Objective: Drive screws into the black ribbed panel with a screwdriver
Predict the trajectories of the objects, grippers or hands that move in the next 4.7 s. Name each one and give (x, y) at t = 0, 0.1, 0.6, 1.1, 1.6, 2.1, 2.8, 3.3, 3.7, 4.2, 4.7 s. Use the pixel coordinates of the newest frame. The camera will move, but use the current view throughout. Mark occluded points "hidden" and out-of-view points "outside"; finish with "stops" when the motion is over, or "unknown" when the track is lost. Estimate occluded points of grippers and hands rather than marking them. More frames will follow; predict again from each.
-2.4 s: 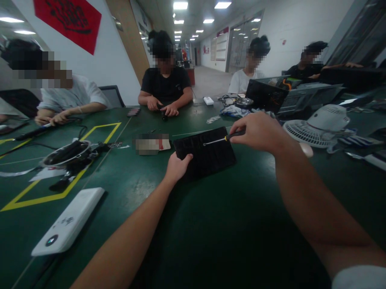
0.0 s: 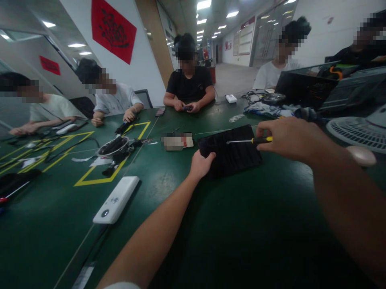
yellow and black screwdriver: (253, 140) (253, 141) (255, 141) (256, 138) (257, 136) (253, 136) (252, 136) (253, 136) (254, 137) (253, 137) (258, 133)

